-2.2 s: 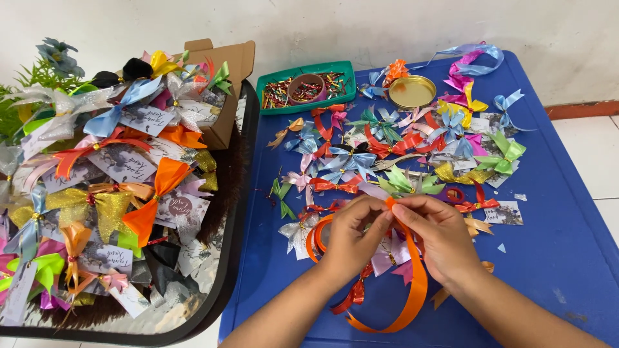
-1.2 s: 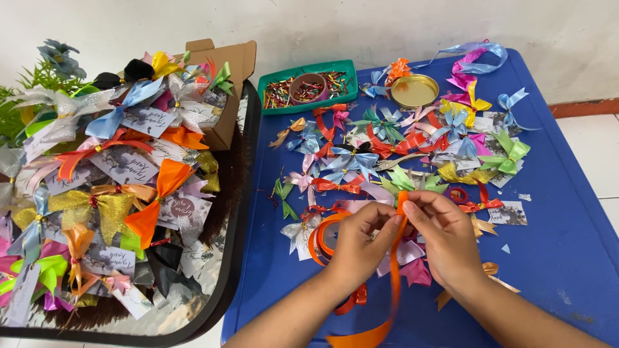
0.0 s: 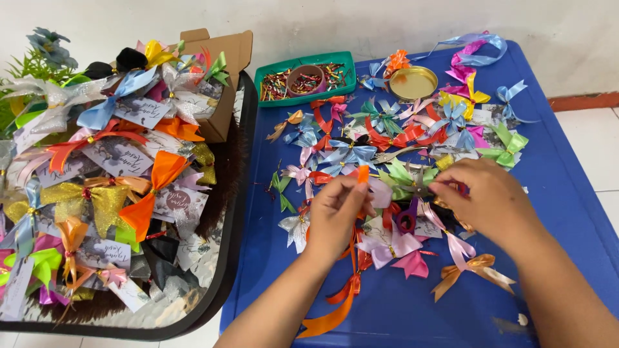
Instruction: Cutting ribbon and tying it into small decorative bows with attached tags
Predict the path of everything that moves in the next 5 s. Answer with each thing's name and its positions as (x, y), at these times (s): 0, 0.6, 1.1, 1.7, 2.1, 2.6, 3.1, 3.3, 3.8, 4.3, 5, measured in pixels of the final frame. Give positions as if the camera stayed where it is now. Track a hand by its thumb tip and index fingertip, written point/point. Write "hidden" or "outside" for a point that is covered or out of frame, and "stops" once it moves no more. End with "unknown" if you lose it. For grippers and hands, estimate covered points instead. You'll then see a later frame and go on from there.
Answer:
purple-handled scissors: (413, 203) (414, 203) (433, 178) (387, 220) (386, 218) (384, 218) (383, 220) stops
left hand: (364, 185)/(370, 190) (367, 187)/(371, 192) (364, 189)/(369, 186) (364, 190)/(369, 194) (367, 195)/(370, 203) (368, 195)/(370, 205) (368, 196)/(369, 206) (369, 197)/(368, 210) (368, 199)/(368, 211) (367, 198)/(367, 210) (364, 202)/(360, 214)
right hand: (436, 190)/(440, 185) (412, 223)/(425, 185) (438, 202)/(431, 161) (379, 251)/(377, 199) (386, 252)/(377, 206) (381, 256)/(374, 205) (381, 257)/(375, 210) (382, 258)/(376, 212) (384, 261)/(377, 211) (383, 262)/(377, 212) (377, 260)/(373, 213)

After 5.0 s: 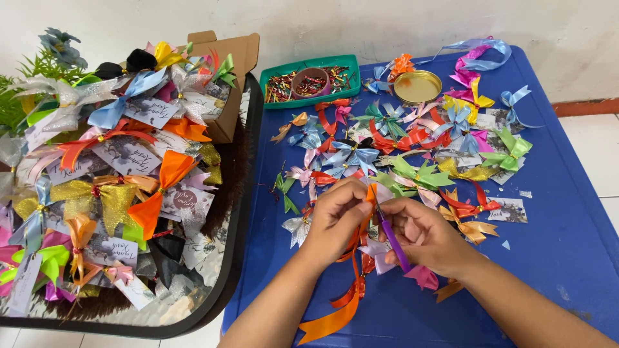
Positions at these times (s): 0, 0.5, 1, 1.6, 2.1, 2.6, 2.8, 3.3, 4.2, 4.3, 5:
left hand: (371, 203)/(366, 214) (368, 194)/(371, 207) (369, 194)/(371, 207) (373, 198)/(374, 211) (373, 197)/(373, 212) (372, 201)/(370, 216) (372, 202)/(370, 218) (371, 205)/(370, 220) (373, 192)/(374, 197) (375, 191)/(375, 196) (373, 196)/(372, 192)
right hand: (383, 261)/(379, 214) (385, 262)/(380, 214) (383, 261)/(378, 213) (392, 263)/(383, 213) (386, 262)/(379, 215) (386, 263)/(381, 215) (387, 265)/(382, 216) (393, 264)/(384, 217) (383, 242)/(385, 203) (382, 248)/(381, 201) (396, 245)/(386, 207)

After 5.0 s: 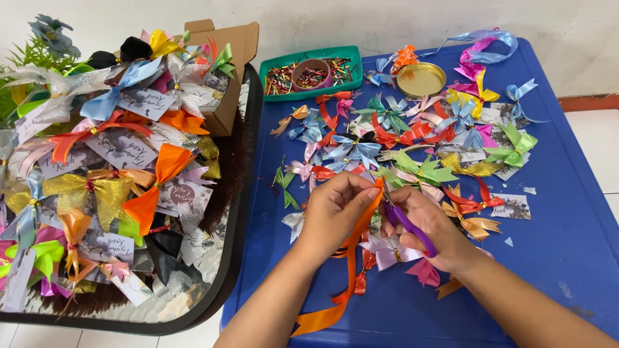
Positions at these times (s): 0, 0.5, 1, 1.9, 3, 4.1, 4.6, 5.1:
orange satin ribbon strip: (352, 253) (355, 253) (344, 253) (338, 252) (337, 253) (382, 250) (388, 274) (377, 274)
purple-handled scissors: (396, 211) (394, 213) (387, 215) (386, 217) (391, 223) (418, 209) (412, 213) (412, 213)
left hand: (376, 191)/(375, 187) (377, 191)/(377, 189) (374, 191)/(374, 188) (372, 199)/(372, 197) (372, 211)/(373, 207) (368, 187)/(371, 188) (394, 211)/(393, 198) (392, 223)/(388, 225)
right hand: (399, 241)/(388, 202) (387, 246)/(384, 208) (385, 251)/(385, 211) (388, 252)/(384, 212) (396, 258)/(384, 210) (419, 222)/(428, 181) (419, 205)/(408, 203) (419, 249)/(403, 228)

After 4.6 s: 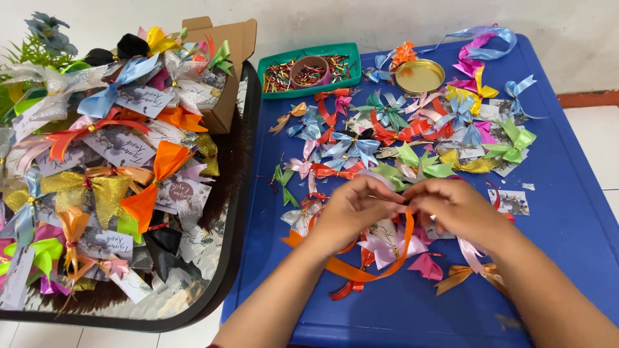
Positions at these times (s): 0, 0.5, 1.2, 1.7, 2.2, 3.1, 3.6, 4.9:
orange satin ribbon strip: (387, 271) (375, 271) (400, 237) (388, 238) (397, 190) (381, 198) (412, 210) (386, 186)
left hand: (393, 208)/(391, 194) (390, 220)/(387, 222) (398, 223)/(391, 206) (399, 218)/(391, 190) (389, 205)/(392, 210) (352, 197)/(361, 196) (337, 175)/(347, 179) (386, 195)/(376, 192)
right hand: (417, 202)/(406, 199) (418, 245)/(401, 224) (417, 205)/(407, 171) (404, 201)/(403, 203) (443, 164)/(437, 163) (435, 172)/(423, 145) (442, 221)/(444, 230) (402, 195)/(402, 193)

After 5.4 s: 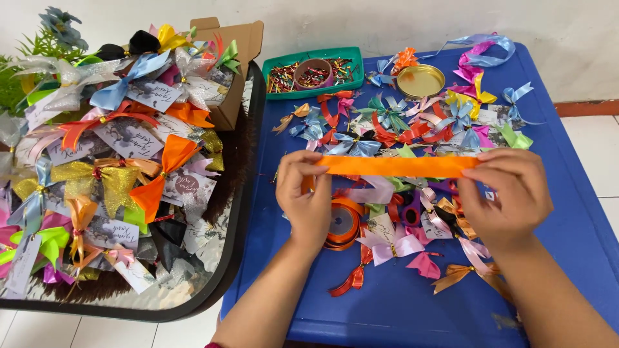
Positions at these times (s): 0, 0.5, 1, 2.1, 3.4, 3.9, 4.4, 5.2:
orange satin ribbon strip: (395, 166) (391, 171) (392, 156) (389, 178) (406, 211) (401, 217) (402, 216) (406, 203)
left hand: (328, 172)/(324, 173) (330, 177)/(326, 173) (359, 180)/(373, 168) (389, 193)/(384, 196) (396, 217)/(398, 214) (392, 223)/(399, 210) (399, 224)/(402, 208) (400, 213)/(400, 198)
right hand: (465, 167)/(471, 176) (444, 180)/(461, 185) (421, 189)/(415, 175) (401, 201)/(402, 188) (427, 202)/(416, 193) (415, 216)/(406, 203) (405, 216)/(405, 202) (419, 190)/(412, 173)

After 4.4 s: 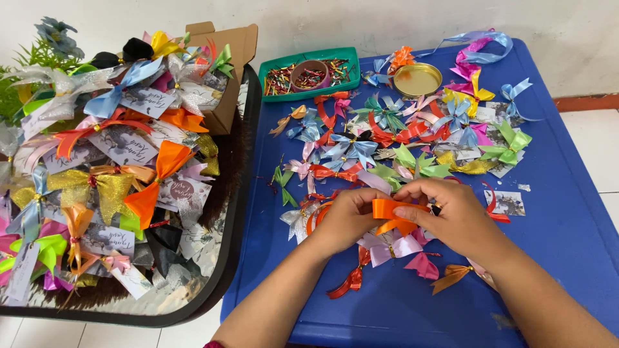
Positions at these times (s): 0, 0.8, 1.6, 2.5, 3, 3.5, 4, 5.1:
orange satin ribbon strip: (395, 214) (398, 201) (381, 180) (404, 197) (392, 209) (392, 211) (399, 215) (389, 199)
left hand: (392, 221)/(395, 205) (393, 210)/(393, 195) (387, 197)/(378, 191) (391, 213)/(396, 209) (384, 212)/(391, 203) (395, 216)/(400, 210) (393, 217)/(396, 205) (382, 193)/(378, 194)
right hand: (397, 213)/(397, 199) (410, 187)/(403, 170) (396, 197)/(405, 186) (432, 175)/(424, 166) (406, 211)/(396, 198) (396, 211)/(395, 192) (395, 216)/(399, 204) (403, 206)/(401, 189)

